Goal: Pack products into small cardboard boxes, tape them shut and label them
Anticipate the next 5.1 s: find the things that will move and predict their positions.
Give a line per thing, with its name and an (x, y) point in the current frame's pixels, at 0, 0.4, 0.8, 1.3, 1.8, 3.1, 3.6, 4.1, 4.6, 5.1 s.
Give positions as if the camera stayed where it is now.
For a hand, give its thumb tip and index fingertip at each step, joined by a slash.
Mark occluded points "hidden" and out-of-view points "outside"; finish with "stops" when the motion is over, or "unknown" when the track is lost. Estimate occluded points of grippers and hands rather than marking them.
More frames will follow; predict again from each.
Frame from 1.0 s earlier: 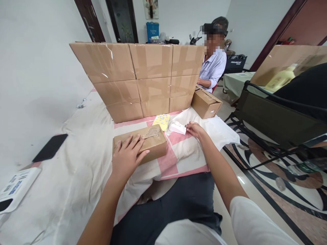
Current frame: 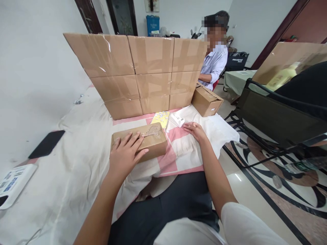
small cardboard box with torn patch: (142, 142) (142, 142) (142, 142) (132, 140) (136, 140) (139, 140) (141, 140) (139, 141) (139, 141) (131, 140)
left hand: (146, 149)/(144, 137) (146, 142)/(145, 135) (148, 140)/(149, 135) (142, 144)/(142, 149) (114, 142)/(112, 148) (136, 134)/(130, 137) (139, 132)/(135, 133) (135, 140)/(132, 126) (135, 133)/(133, 128) (122, 129)/(122, 126)
right hand: (187, 126)/(193, 128) (185, 120)/(184, 128) (158, 130)/(154, 142) (151, 135)/(153, 143) (160, 129)/(156, 122) (148, 137)/(142, 133) (148, 137)/(142, 133) (149, 136)/(142, 134) (149, 135)/(143, 135) (166, 113)/(162, 111)

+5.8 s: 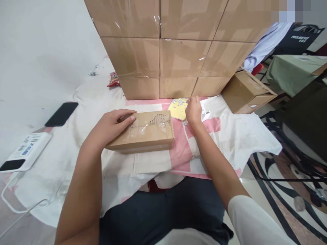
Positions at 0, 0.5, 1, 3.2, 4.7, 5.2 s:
small cardboard box with torn patch: (143, 132) (134, 130) (130, 129) (133, 135) (260, 109) (254, 109)
left hand: (134, 117)/(135, 114) (132, 117)/(132, 115) (129, 117)/(127, 114) (132, 119)/(131, 117) (100, 111)/(100, 114) (86, 81)/(80, 81)
right hand: (191, 101)/(186, 101) (178, 127)/(171, 127) (175, 129)/(170, 132) (171, 147)/(171, 140) (240, 124)/(257, 120) (112, 89)/(114, 81)

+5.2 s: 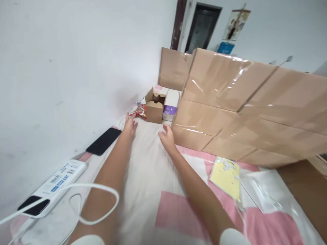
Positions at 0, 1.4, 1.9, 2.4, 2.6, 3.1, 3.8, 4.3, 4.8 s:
small cardboard box with printed seam: (155, 108) (149, 130) (221, 239) outside hidden outside outside outside outside
red snack bag: (140, 111) hidden hidden hidden (142, 178) outside outside outside hidden
right hand: (161, 133)/(163, 124) (129, 168)/(121, 156) outside outside unknown

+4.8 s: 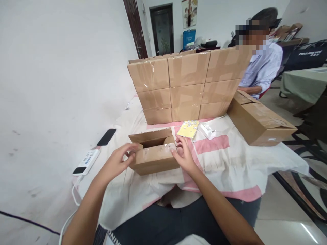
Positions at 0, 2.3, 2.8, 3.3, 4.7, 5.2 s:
right hand: (173, 150)/(174, 137) (208, 129)/(211, 130) (209, 127)/(214, 130) (213, 132)/(219, 136) (198, 130)/(205, 140) (177, 152)/(178, 160)

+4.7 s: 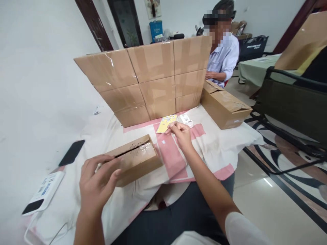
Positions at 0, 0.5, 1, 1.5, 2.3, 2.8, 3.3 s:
left hand: (118, 166)/(121, 160) (143, 150)/(143, 149) (85, 175)/(90, 183) (102, 161)/(91, 168) (110, 169)/(104, 163) (108, 169)/(104, 153) (110, 160)/(107, 157)
right hand: (171, 125)/(180, 134) (149, 154)/(153, 162) (150, 144)/(150, 142) (142, 154)/(137, 149) stops

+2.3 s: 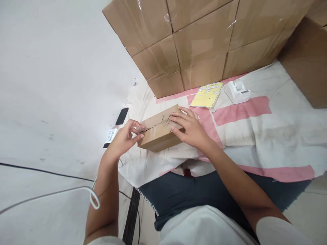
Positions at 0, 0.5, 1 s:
left hand: (143, 135)/(139, 129) (143, 135)/(140, 121) (144, 128)/(142, 124)

